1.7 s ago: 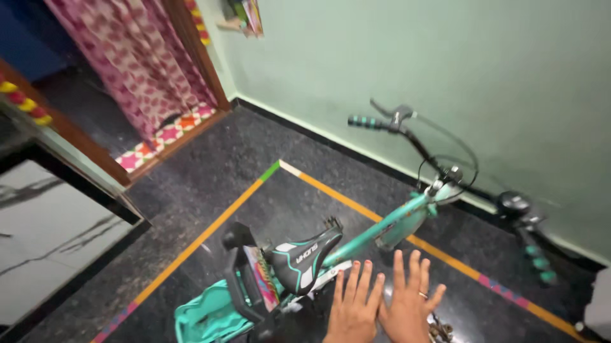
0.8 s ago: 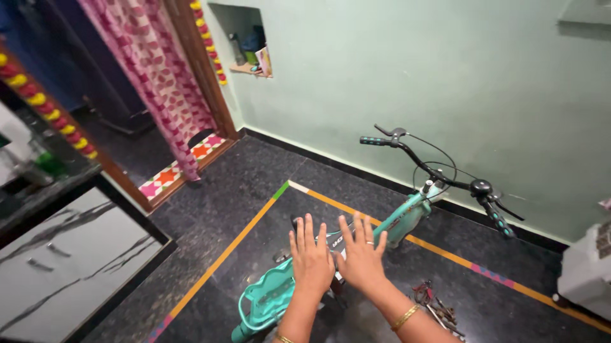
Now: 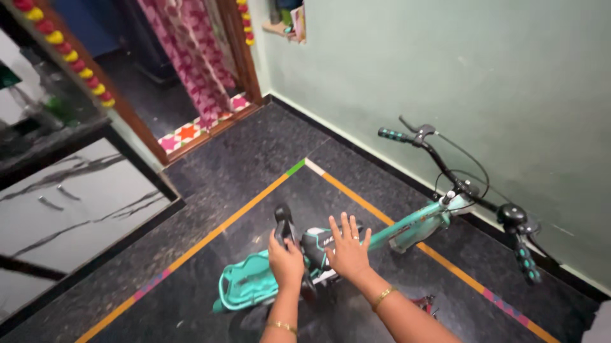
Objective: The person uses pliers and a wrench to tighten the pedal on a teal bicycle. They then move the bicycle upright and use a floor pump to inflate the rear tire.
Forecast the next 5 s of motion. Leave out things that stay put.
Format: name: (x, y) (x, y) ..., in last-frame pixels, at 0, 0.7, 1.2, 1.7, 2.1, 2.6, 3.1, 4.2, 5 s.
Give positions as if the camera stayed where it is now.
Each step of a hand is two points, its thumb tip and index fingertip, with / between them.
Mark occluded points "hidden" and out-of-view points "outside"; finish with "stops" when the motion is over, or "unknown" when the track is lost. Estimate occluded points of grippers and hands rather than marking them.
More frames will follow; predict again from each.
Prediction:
teal bicycle: (353, 246) (358, 252) (352, 259) (369, 256) (371, 253) (342, 256) (289, 266) (245, 275) (269, 260)
left hand: (289, 240)/(274, 230) (283, 224)/(267, 220) (427, 224)/(417, 193) (525, 225)/(514, 206) (507, 225)/(508, 217) (454, 212)/(452, 207) (390, 207)/(387, 202) (333, 205)/(319, 190) (159, 229)/(144, 243)
right hand: (326, 252)/(332, 217) (471, 210)/(502, 192) (483, 210)/(506, 211) (497, 240)/(496, 241) (487, 244)/(480, 252) (432, 233)/(428, 238) (377, 243)/(380, 235) (359, 225)/(360, 211) (383, 193)/(386, 180)

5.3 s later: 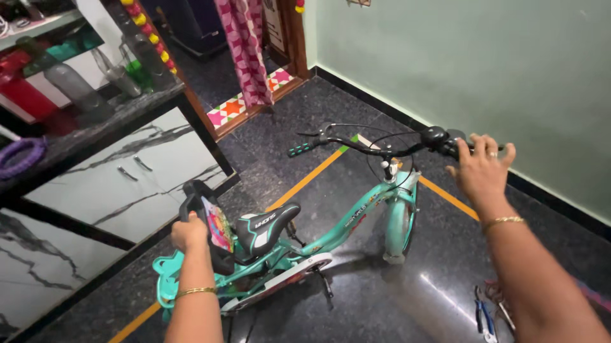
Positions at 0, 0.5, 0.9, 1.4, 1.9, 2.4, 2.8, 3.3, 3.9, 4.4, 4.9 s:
teal bicycle: (304, 250) (303, 219) (283, 182) (280, 167) (272, 157) (260, 162) (253, 161) (280, 156) (289, 149) (324, 136) (365, 129)
left hand: (195, 212)/(189, 225) (237, 202)/(233, 205) (269, 194)/(257, 173) (276, 200)/(274, 178) (276, 195)/(275, 181) (291, 194)/(287, 181) (280, 193)/(277, 180) (275, 184)/(270, 171) (268, 176)/(265, 161) (336, 148)/(326, 136) (391, 155)/(379, 148)
right hand: (449, 170)/(459, 145) (254, 228)/(254, 193) (282, 212)/(284, 195) (280, 206)/(290, 196) (287, 202)/(296, 191) (251, 247)/(263, 229) (318, 281)/(324, 269) (299, 274)/(285, 281) (326, 261)/(317, 270) (425, 214)/(431, 230) (465, 206)/(462, 216)

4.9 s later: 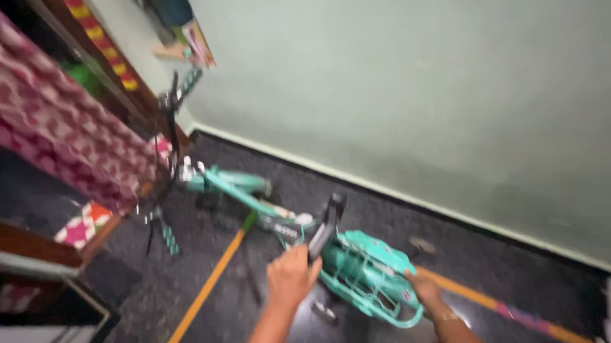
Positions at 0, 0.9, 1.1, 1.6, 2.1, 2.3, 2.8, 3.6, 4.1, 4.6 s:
teal bicycle: (277, 221) (375, 219) (361, 220) (340, 230) (333, 235) (339, 236) (349, 244) (443, 267) (450, 278) (435, 273)
left hand: (321, 262)/(306, 258) (481, 252)/(473, 228) (414, 231)/(399, 222) (294, 219)/(267, 223) (277, 221)/(279, 234) (249, 220)/(257, 243) (255, 229)/(252, 247) (339, 246)/(335, 257) (345, 259)/(342, 271) (349, 268)/(332, 275)
right hand: (401, 265)/(401, 274) (491, 219)/(487, 211) (456, 221)/(480, 196) (448, 205)/(464, 189) (460, 210)/(481, 213) (470, 210)/(489, 215) (496, 208)/(516, 211) outside outside outside

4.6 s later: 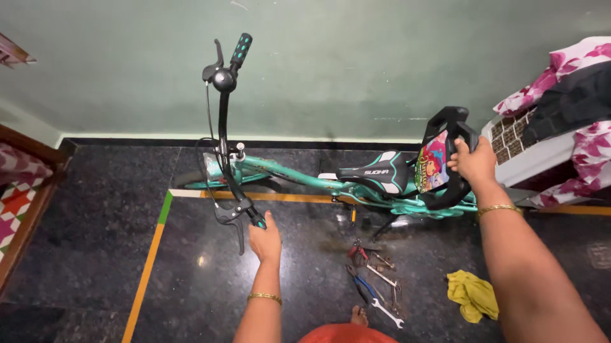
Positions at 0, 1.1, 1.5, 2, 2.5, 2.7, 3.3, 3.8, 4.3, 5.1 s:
teal bicycle: (336, 189) (322, 184) (318, 177) (309, 178) (308, 177) (312, 174) (312, 182) (314, 177) (319, 170) (313, 171)
left hand: (270, 211)/(259, 222) (422, 118)/(426, 133) (403, 119)/(415, 131) (378, 106)/(388, 119) (398, 140)/(390, 137) (403, 155)/(395, 148) (368, 198)/(355, 178) (343, 217)/(330, 194) (385, 175)/(374, 151) (360, 156)/(356, 145)
right hand: (457, 140)/(463, 143) (462, 149)/(445, 162) (434, 144)/(430, 148) (407, 128)/(408, 131) (410, 119)/(412, 131) (418, 120)/(422, 127) (417, 153)/(439, 137) (421, 133)/(433, 124) (420, 113)/(428, 98) (412, 112)/(421, 104)

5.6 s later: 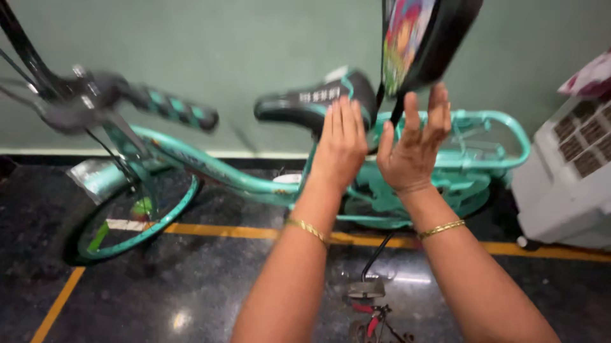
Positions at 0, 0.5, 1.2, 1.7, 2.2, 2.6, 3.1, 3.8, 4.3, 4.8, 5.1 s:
teal bicycle: (284, 192) (265, 199) (264, 199) (303, 211) stops
bunch of tools with red-handled pliers: (374, 324) (374, 324) (374, 324) (374, 324) (374, 324) (374, 324) (389, 322) (440, 316) (450, 304) stops
left hand: (355, 131)/(349, 103) (357, 133)/(358, 122) (346, 136)/(347, 121) (332, 199)/(336, 163) (366, 275)/(368, 253) (363, 310)/(364, 285) outside/(370, 331) (395, 335)/(396, 316) outside/(372, 339) (379, 337)/(375, 314) outside/(377, 318)
right hand: (390, 129)/(412, 105) (322, 297)/(313, 279) (444, 299)/(450, 288) (388, 297)/(375, 283) (391, 289)/(387, 266) (383, 329)/(373, 305) outside/(386, 320) (447, 322)/(439, 303) outside outside outside

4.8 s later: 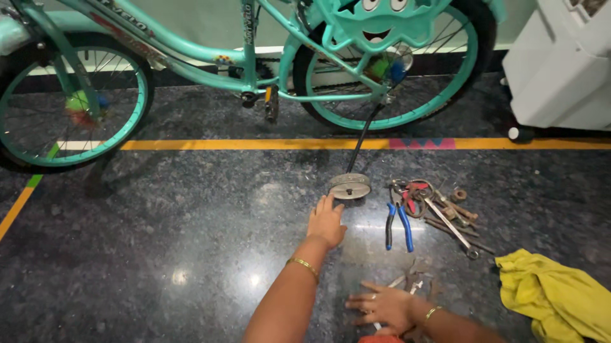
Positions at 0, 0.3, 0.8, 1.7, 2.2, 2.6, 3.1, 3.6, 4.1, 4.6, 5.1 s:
blue-handled pliers: (397, 219) (397, 219) (397, 219) (340, 211) (327, 204) (322, 204) (330, 204) (325, 208) (320, 204) (325, 200) (321, 204)
silver open-ended wrench: (387, 295) (399, 278) (428, 242) (409, 223) stops
rusty brown wrench: (432, 293) (424, 310) (438, 324) (438, 250) stops
left hand: (345, 231)/(341, 206) (347, 235)/(343, 208) (340, 239)/(336, 211) (355, 230)/(351, 224) (335, 229)/(335, 219) (333, 226)/(333, 217) (353, 235)/(354, 224) (327, 236)/(330, 220) (330, 234)/(330, 220) (346, 238)/(347, 229) (334, 236)/(333, 222)
right hand: (379, 326)/(357, 312) (423, 263)/(402, 254) (426, 273)/(411, 252) (359, 225)/(362, 235) (359, 225)/(350, 232) (351, 221)/(345, 230) (350, 218)/(357, 223) (357, 229)/(350, 233) (349, 224)/(349, 231) (348, 226)/(351, 225) (356, 227)/(355, 232)

